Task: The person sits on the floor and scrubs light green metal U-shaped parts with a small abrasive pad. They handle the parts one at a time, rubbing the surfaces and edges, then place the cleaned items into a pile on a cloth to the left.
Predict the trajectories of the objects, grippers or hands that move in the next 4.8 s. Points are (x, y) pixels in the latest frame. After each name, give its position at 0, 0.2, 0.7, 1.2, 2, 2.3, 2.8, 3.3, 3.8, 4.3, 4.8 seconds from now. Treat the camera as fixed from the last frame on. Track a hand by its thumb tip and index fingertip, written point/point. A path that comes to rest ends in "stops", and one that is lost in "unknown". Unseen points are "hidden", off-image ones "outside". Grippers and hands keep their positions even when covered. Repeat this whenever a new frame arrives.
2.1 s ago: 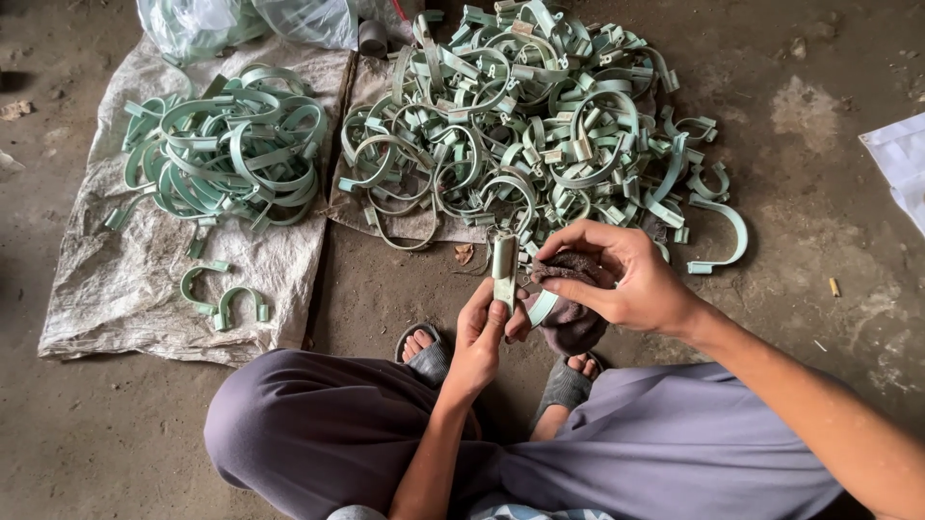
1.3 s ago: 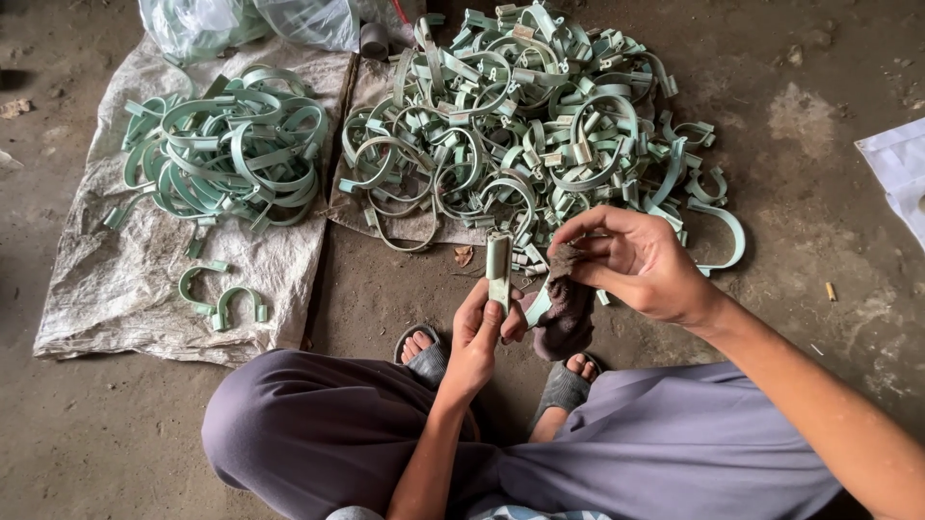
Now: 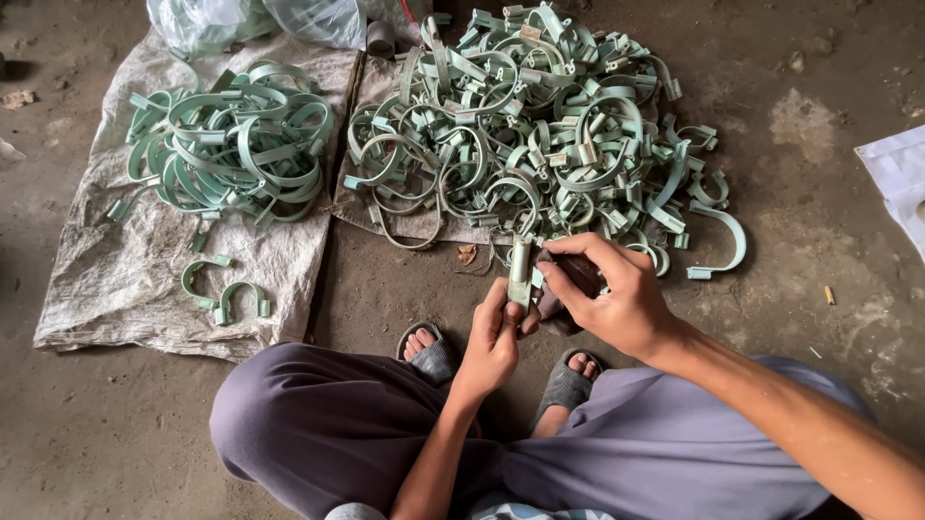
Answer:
light green U-shaped clamp: (519, 287) (525, 292) (527, 292) (501, 290) (509, 294) (521, 296) (527, 297) (488, 295) (460, 302) (459, 303) (525, 309)
purple-brown abrasive scrubbing pad: (568, 285) (567, 298) (567, 312) (583, 316) (586, 325) (574, 307) (576, 305) (570, 315) (566, 293) (571, 286) (560, 327)
left hand: (515, 300)/(537, 302) (517, 303)/(539, 305) (516, 304)/(538, 309) (497, 294)/(517, 299) (504, 296)/(524, 301) (518, 304)/(540, 308) (522, 306)/(546, 312) (513, 305)/(525, 287) (497, 297)/(513, 281) (491, 308)/(511, 283) (544, 345)/(540, 290)
right hand: (545, 263)/(547, 249) (554, 256)/(558, 250) (557, 256)/(559, 264) (572, 246)/(569, 250) (589, 296)/(569, 271) (552, 282)/(550, 262) (551, 265)/(553, 259) (566, 258)/(568, 246) (546, 247)/(544, 236) (564, 237)/(568, 222) (548, 278)/(549, 273)

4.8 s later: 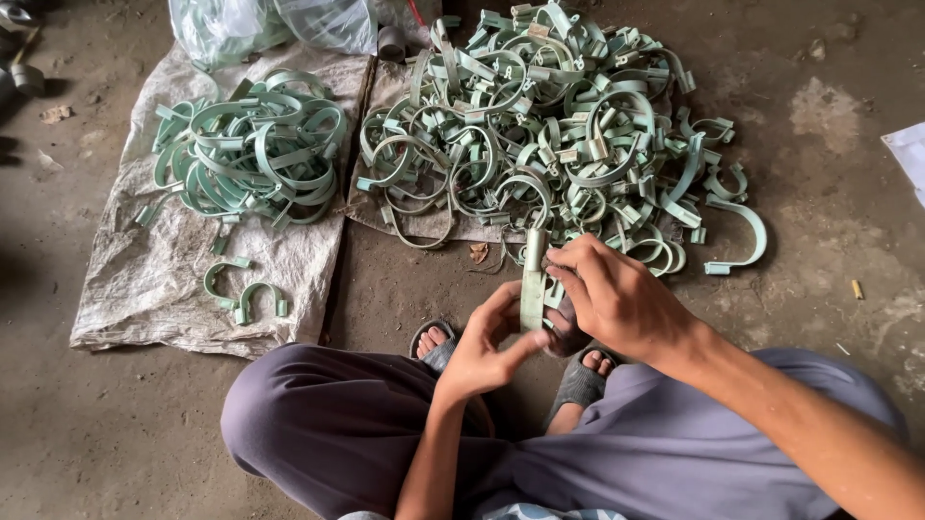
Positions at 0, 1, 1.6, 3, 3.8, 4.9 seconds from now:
light green U-shaped clamp: (532, 300) (535, 289) (532, 277) (534, 273) (532, 275) (540, 268)
purple-brown abrasive scrubbing pad: (567, 318) (570, 313) (573, 309) (571, 278) (559, 316) (577, 293)
left hand: (551, 337)/(546, 283) (527, 314)/(535, 282) (518, 307)/(525, 281) (536, 310)/(537, 267) (521, 304)/(532, 299) (529, 332)/(534, 286)
right hand: (553, 269)/(554, 264) (545, 277)/(540, 270) (539, 290)/(531, 286) (572, 273)/(560, 241) (536, 289)/(529, 268) (571, 262)/(570, 243)

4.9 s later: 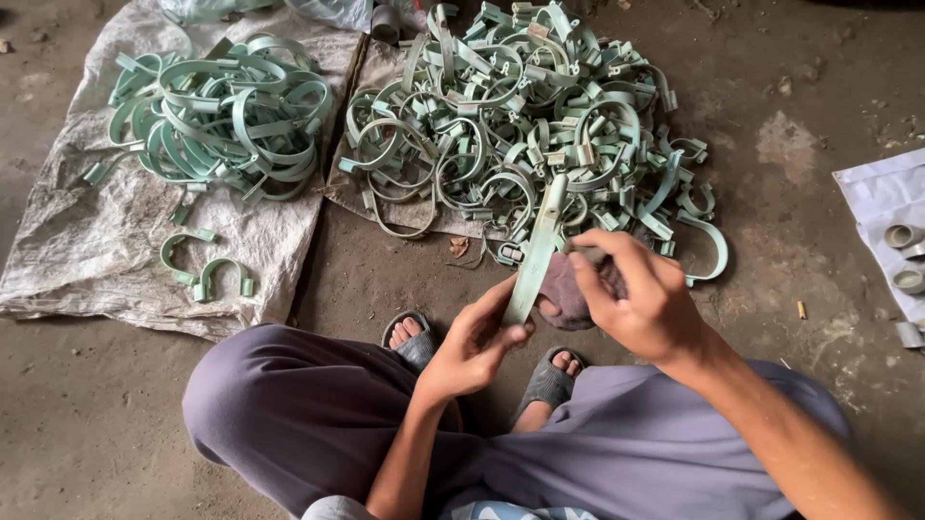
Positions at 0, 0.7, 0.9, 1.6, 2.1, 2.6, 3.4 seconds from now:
light green U-shaped clamp: (536, 261) (521, 276) (516, 266) (521, 305) (539, 273) (558, 261) (504, 232)
purple-brown abrasive scrubbing pad: (574, 289) (550, 293) (533, 321) (556, 298) (583, 277) (605, 278) (550, 282)
left hand: (520, 325)/(529, 280) (519, 330)/(536, 292) (504, 315)/(521, 290) (526, 329)/(538, 270) (504, 287)/(519, 306) (523, 310)/(552, 285) (509, 301)/(505, 243)
right hand: (571, 258)/(572, 239) (540, 268)/(534, 255) (514, 310)/(507, 294) (543, 270)/(532, 279) (579, 247)/(579, 244) (602, 214)/(606, 199) (540, 261)/(535, 236)

